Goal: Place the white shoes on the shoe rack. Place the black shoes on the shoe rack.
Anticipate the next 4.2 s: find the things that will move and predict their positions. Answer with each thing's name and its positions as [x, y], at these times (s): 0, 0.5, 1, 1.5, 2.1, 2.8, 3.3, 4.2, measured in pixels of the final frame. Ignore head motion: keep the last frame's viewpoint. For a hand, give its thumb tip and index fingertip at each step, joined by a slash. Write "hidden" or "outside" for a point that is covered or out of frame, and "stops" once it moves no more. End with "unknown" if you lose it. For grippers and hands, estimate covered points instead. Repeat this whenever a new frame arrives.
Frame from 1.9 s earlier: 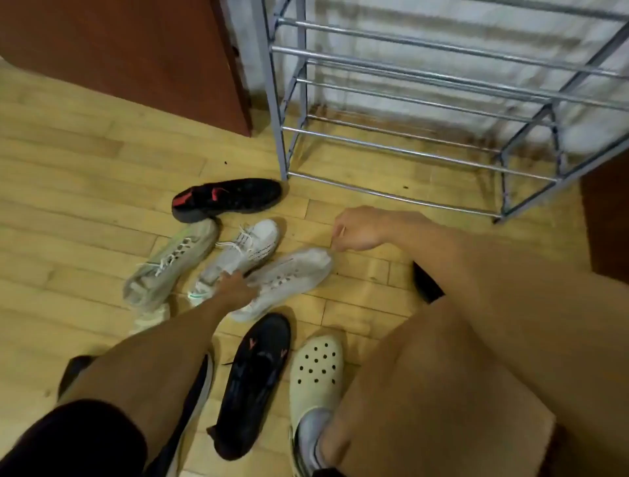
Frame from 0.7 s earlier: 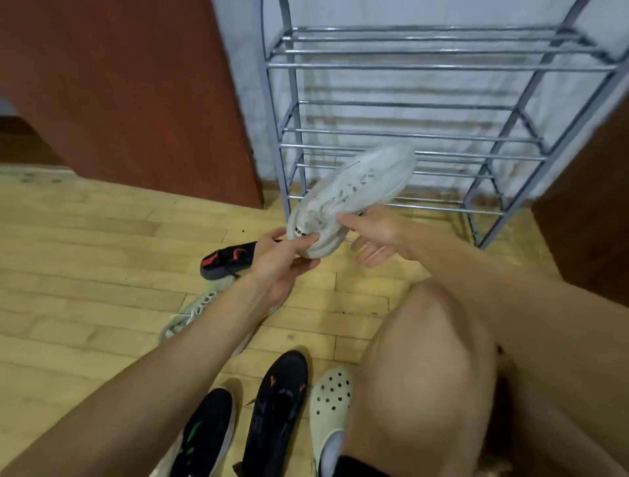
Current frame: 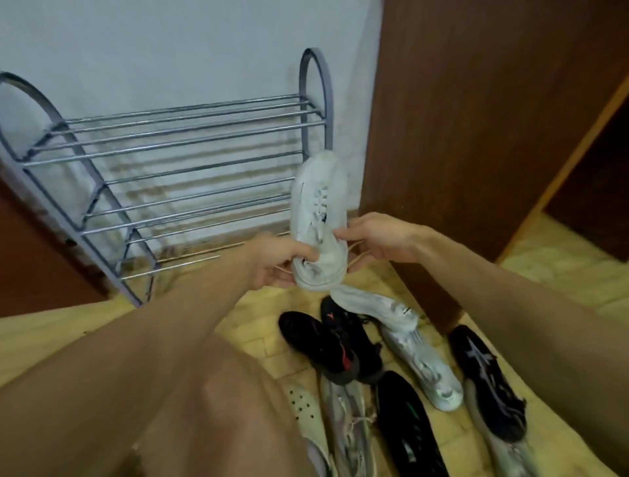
white sneaker with black heel lettering: [319, 220] [341, 284] [324, 307] [305, 306] [273, 261] [270, 255] stops
white sneaker with black heel lettering: [375, 307] [375, 307] [371, 316] [353, 312] [306, 258] [299, 250] stops
left hand: [320, 262]/[313, 259] [339, 309]/[334, 302] [328, 326]/[323, 322] [315, 320]/[307, 317] [280, 274]/[270, 277] [276, 264]/[267, 270] [321, 282]/[313, 286] [304, 330]/[296, 335]
right hand: [332, 235]/[328, 247] [402, 307]/[409, 312] [388, 313]/[405, 322] [379, 330]/[384, 326] [314, 273]/[319, 275] [303, 268]/[309, 266] [360, 283]/[371, 269] [342, 353]/[348, 346]

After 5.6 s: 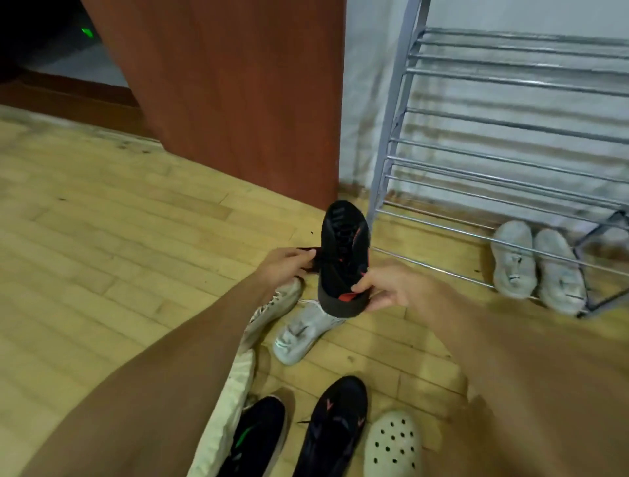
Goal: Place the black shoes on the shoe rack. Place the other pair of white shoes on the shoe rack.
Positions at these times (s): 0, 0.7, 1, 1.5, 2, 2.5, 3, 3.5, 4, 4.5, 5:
black sneaker with red heel tab: [309, 260] [301, 265] [302, 262] [332, 293] [395, 281] [415, 232] stops
black sneaker with red heel tab: [344, 259] [356, 295] [360, 293] [384, 309] [443, 290] [456, 253] [447, 244] stops
white knit sneaker with green heel tab: [305, 331] [305, 331] [305, 331] [305, 331] [305, 331] [305, 331] [305, 331] [305, 331] [323, 323] [318, 326] [329, 336]
left hand: [317, 252]/[316, 261] [284, 258]/[272, 260] [279, 249]/[273, 259] [318, 315]/[314, 315] [382, 313]/[378, 312] [408, 258]/[406, 258] [403, 257]/[403, 258] [379, 273]/[374, 277] [304, 345]/[289, 325] [304, 339]/[280, 323] [314, 374]/[316, 369]
right hand: [357, 295]/[354, 284] [369, 306]/[373, 310] [376, 309]/[375, 313] [397, 333]/[398, 328] [444, 322]/[447, 315] [463, 272]/[462, 276] [448, 264]/[450, 266] [433, 279]/[431, 280] [382, 320]/[378, 321] [382, 324]/[379, 323] [390, 329]/[388, 332]

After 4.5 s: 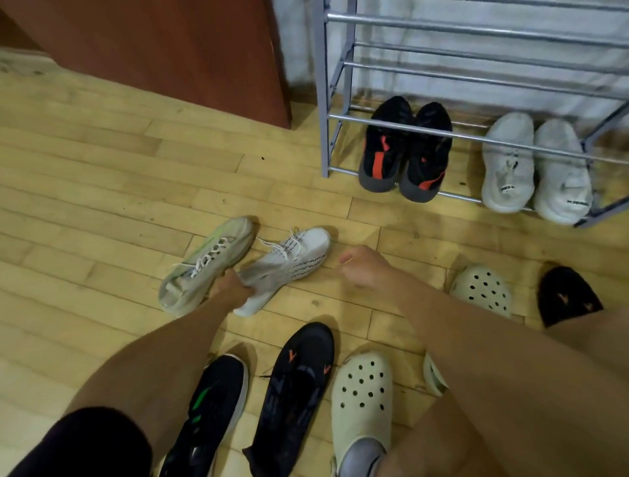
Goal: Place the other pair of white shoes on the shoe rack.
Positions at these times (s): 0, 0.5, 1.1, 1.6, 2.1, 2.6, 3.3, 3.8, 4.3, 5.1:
white knit sneaker with green heel tab: [282, 269] [292, 280] [436, 49] outside outside outside outside [624, 256] [581, 128] [571, 102]
left hand: [257, 290]/[229, 274] [269, 328]/[270, 324] [385, 208]/[392, 178] unknown
right hand: [342, 266]/[341, 264] [349, 272]/[349, 274] [447, 174]/[450, 146] unknown

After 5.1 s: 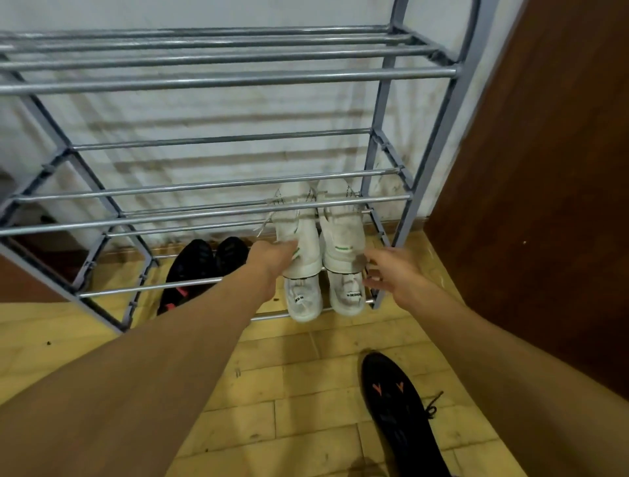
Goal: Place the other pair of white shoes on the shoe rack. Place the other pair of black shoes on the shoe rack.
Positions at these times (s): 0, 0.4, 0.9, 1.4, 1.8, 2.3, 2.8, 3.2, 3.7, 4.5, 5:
black sneaker with orange toe marks: [403, 418] [403, 418] [403, 418] [401, 423] [396, 424] [257, 262] outside outside outside outside [83, 372]
left hand: [298, 240]/[284, 247] [390, 363]/[369, 356] outside outside outside outside/[243, 441] unknown
right hand: [359, 253]/[360, 257] [446, 382]/[439, 365] outside outside outside outside/[303, 418] unknown

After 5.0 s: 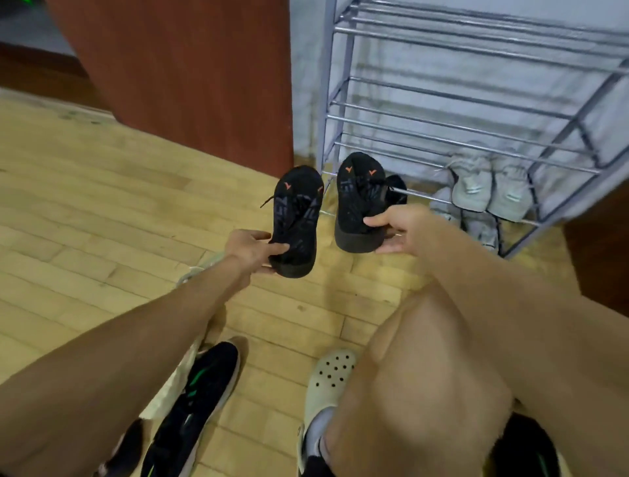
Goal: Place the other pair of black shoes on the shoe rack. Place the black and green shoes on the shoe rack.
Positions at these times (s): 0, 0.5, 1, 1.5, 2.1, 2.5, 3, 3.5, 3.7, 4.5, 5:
black sneaker with orange toe marks: [360, 203] [414, 168] [405, 169] [407, 163] stops
black sneaker with orange toe marks: [296, 221] [377, 161] [372, 155] stops
black and green sneaker: [193, 408] [193, 408] [193, 408] [193, 408] [193, 408] [194, 407] [204, 419] [220, 403] [249, 338] [592, 154] outside
left hand: [290, 247]/[273, 239] [369, 176]/[359, 171] [366, 164]/[355, 160] [349, 178]/[335, 175] [198, 374]/[196, 368] [178, 460]/[160, 437] [196, 463]/[180, 466] [213, 438]/[206, 432] [237, 377]/[233, 363] [540, 200]/[547, 181] [579, 383]/[568, 364]
right hand: [363, 227]/[370, 222] [411, 183]/[416, 187] [404, 178]/[406, 183] [385, 183]/[387, 182] [204, 323]/[210, 312] [222, 354]/[230, 337] [230, 360]/[233, 342] [250, 356]/[256, 345] [269, 330]/[283, 314] [612, 185]/[586, 177] outside

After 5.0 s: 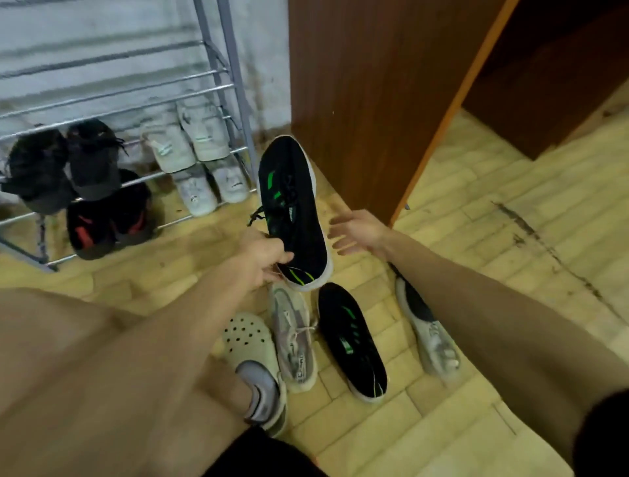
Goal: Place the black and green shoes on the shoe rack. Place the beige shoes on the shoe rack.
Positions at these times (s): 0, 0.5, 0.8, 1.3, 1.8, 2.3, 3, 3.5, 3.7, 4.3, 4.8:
black and green sneaker: [294, 211] [294, 272] [293, 270] [254, 236] [118, 117] [117, 64] [104, 45] [117, 68] stops
black and green sneaker: [352, 341] [350, 338] [349, 341] [316, 255] [192, 109] [170, 52] [176, 59] stops
beige and mauve laced sneaker: [293, 337] [293, 337] [293, 337] [293, 337] [293, 337] [293, 337] [293, 337] [293, 337] [293, 337] [289, 333] [247, 227]
left hand: [288, 263]/[284, 251] [281, 304]/[281, 290] [284, 308]/[281, 294] [249, 272]/[243, 264] [115, 159]/[106, 149] [112, 88]/[103, 78] [132, 67]/[119, 78] [310, 255]/[302, 254] [304, 317]/[302, 308] [262, 306]/[265, 298] [265, 252]/[254, 244]
right hand: [329, 232]/[331, 225] [348, 363]/[372, 338] [361, 376]/[369, 361] [335, 279]/[333, 270] [223, 140]/[228, 133] [189, 67]/[201, 61] [217, 91]/[221, 89] [330, 252]/[331, 249] [323, 308]/[328, 305] [296, 371]/[309, 355] [270, 270]/[274, 257]

